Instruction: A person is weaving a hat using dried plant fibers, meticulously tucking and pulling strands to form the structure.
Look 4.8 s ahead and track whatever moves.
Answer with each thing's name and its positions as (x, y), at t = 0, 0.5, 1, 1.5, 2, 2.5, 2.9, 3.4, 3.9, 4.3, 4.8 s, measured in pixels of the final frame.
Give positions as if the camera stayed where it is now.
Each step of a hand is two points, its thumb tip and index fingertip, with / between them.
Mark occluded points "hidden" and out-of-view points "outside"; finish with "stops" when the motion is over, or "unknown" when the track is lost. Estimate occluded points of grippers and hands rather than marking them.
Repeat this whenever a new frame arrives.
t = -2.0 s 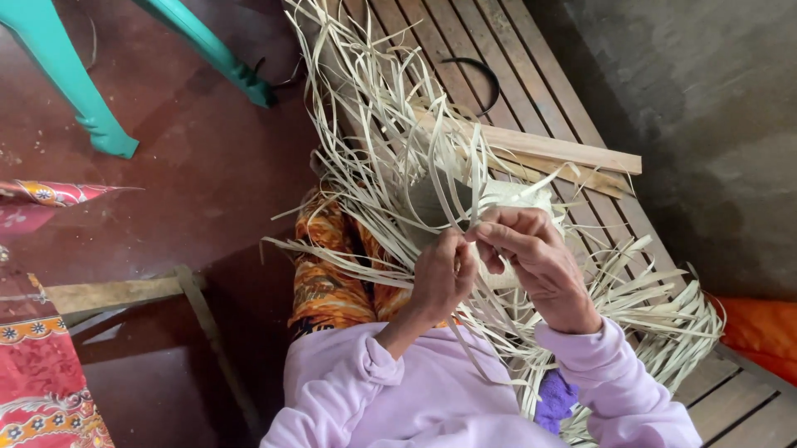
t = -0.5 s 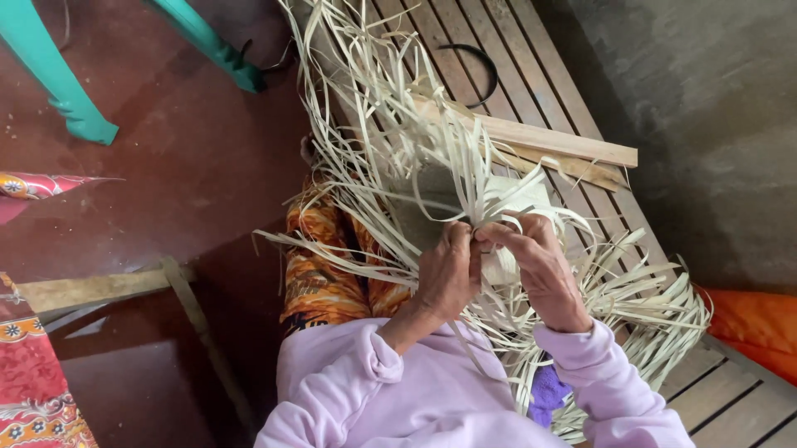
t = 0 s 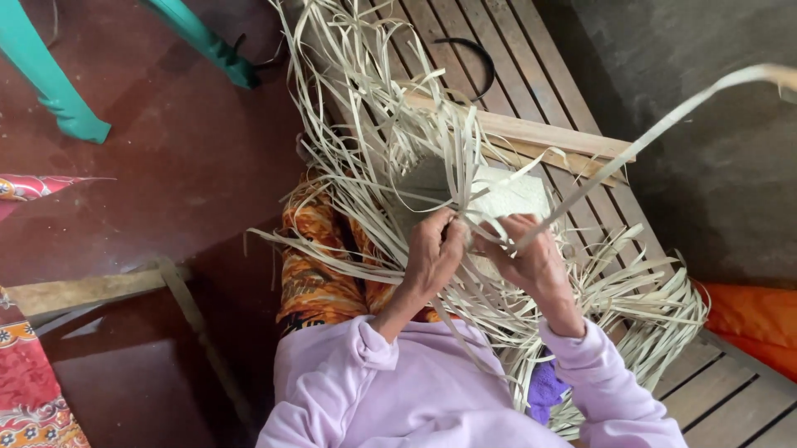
left hand: (467, 225)/(468, 235) (457, 225)/(461, 235) (467, 223)/(474, 232) (463, 226)/(468, 233) (443, 217)/(447, 227) (293, 217)/(271, 225) (422, 220)/(422, 218) (427, 229)/(422, 224) (452, 218)/(448, 222) (450, 229)/(441, 233) (447, 233)/(448, 233)
right hand: (481, 239)/(486, 236) outside (472, 222)/(473, 224) (467, 254)/(469, 254) (464, 296)/(468, 245) (460, 261)/(462, 230) (462, 256)/(461, 233) (446, 223)/(439, 208) (469, 233)/(469, 231) (473, 230)/(475, 219) (451, 226)/(450, 220)

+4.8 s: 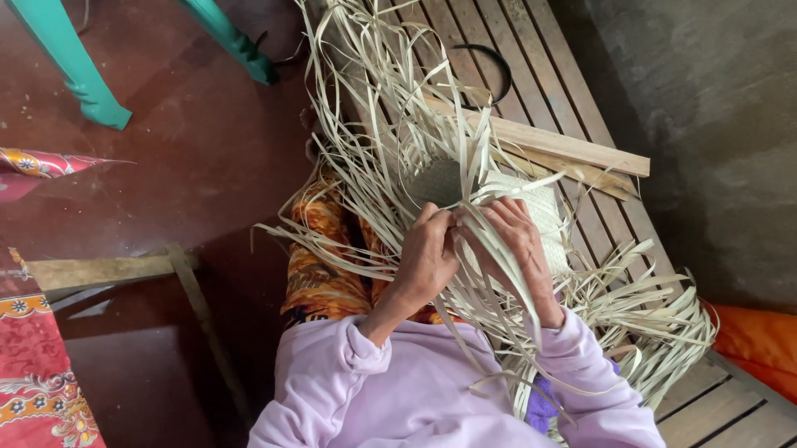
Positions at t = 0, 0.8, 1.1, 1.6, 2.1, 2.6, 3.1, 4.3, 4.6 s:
left hand: (457, 235)/(458, 236) (461, 235)/(461, 237) (474, 253)/(469, 250) (467, 239)/(466, 241) (467, 230)/(469, 240) (485, 245)/(481, 242) (475, 237)/(473, 254) (470, 227)/(469, 233) (477, 230)/(470, 236)
right hand: (462, 228)/(462, 222) (479, 265)/(482, 266) (488, 241)/(481, 248) (482, 233)/(482, 222) (485, 253)/(479, 246) (512, 232)/(496, 247) (574, 215)/(578, 203) (475, 220)/(485, 224) (472, 239)/(471, 244)

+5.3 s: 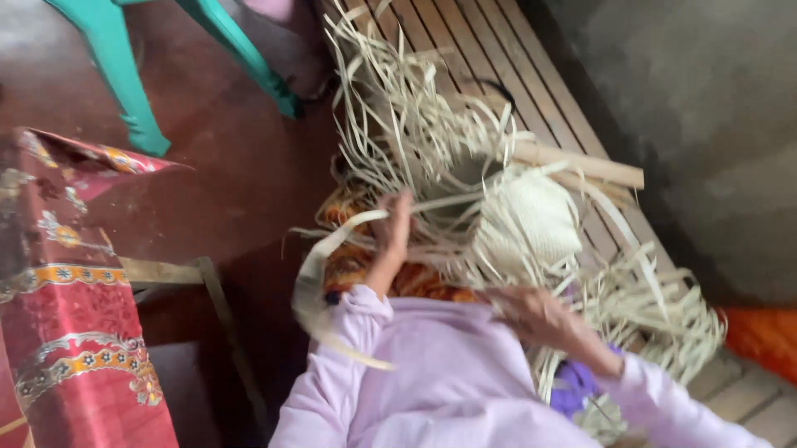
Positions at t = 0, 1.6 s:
partly woven straw hat with loose strands: (501, 214) (512, 181)
left hand: (408, 195)/(409, 204) (510, 345)/(505, 348)
right hand: (488, 322)/(478, 289) (503, 354)/(513, 363)

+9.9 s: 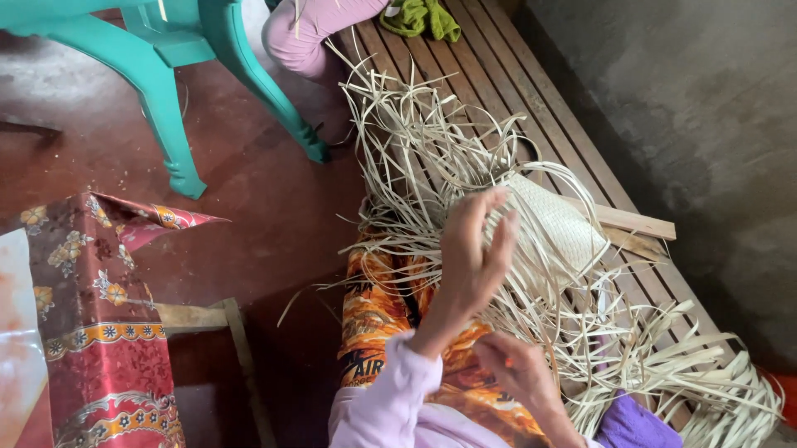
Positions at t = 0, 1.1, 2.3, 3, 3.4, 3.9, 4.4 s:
partly woven straw hat with loose strands: (533, 230) (530, 255) (520, 277) (521, 278) (524, 279) stops
left hand: (509, 217)/(507, 202) (506, 253)/(505, 257) (500, 293)/(500, 296) (501, 301)/(502, 298) (497, 298)/(504, 299) (499, 293)/(499, 302) (506, 298)/(505, 302)
right hand: (483, 353)/(474, 350) (524, 254)/(514, 261) (501, 295)/(502, 281) (504, 300)/(505, 297) (516, 312)/(508, 306) (526, 341)/(528, 342) (521, 313)/(525, 312)

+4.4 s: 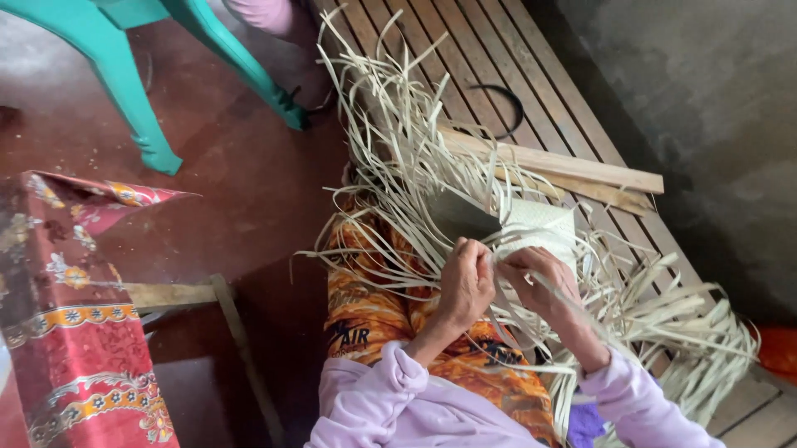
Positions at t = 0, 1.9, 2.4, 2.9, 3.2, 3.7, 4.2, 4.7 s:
left hand: (487, 255)/(486, 259) (477, 250)/(474, 256) (481, 249)/(480, 256) (479, 247)/(477, 257) (481, 248)/(477, 259) (485, 242)/(484, 255) (487, 239)/(488, 249) (494, 246)/(501, 253)

